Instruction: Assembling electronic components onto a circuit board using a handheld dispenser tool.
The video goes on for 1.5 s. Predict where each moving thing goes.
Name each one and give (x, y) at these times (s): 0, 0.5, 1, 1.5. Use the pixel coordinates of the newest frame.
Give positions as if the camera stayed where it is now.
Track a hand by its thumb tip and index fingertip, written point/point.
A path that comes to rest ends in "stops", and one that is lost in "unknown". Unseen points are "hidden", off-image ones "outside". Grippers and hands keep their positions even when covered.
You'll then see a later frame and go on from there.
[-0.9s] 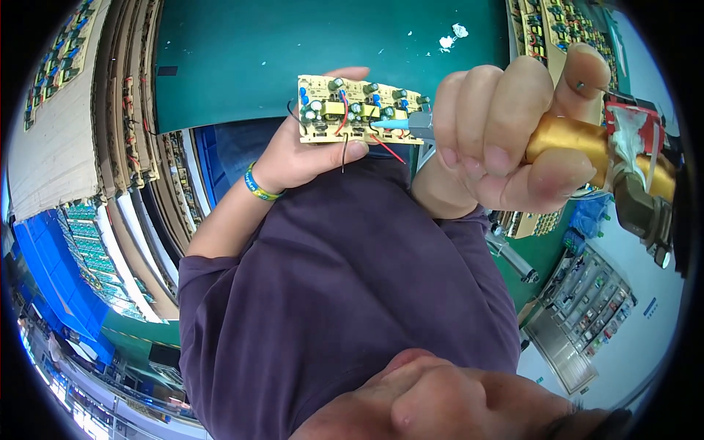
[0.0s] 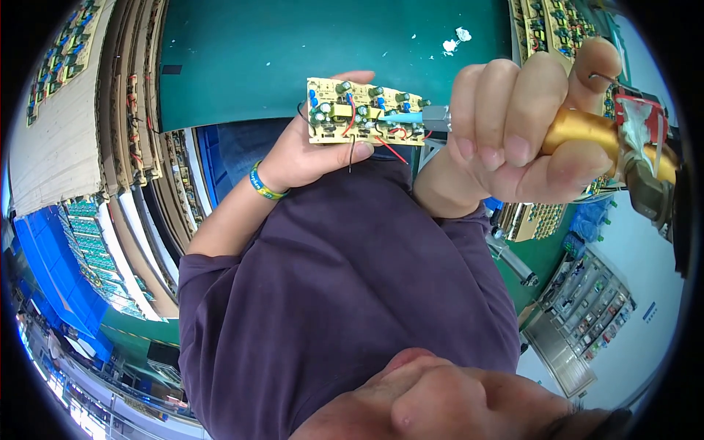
yellow circuit board with wires: (368, 112) (371, 113) (378, 111) (385, 115)
gold glue dispenser with blue nozzle: (568, 132) (554, 131) (562, 137) (550, 146)
left hand: (373, 149)/(370, 76) (375, 154)/(375, 79) (380, 150)/(380, 79) (386, 154)/(385, 79)
right hand: (609, 200)/(612, 39) (594, 203)/(602, 34) unknown

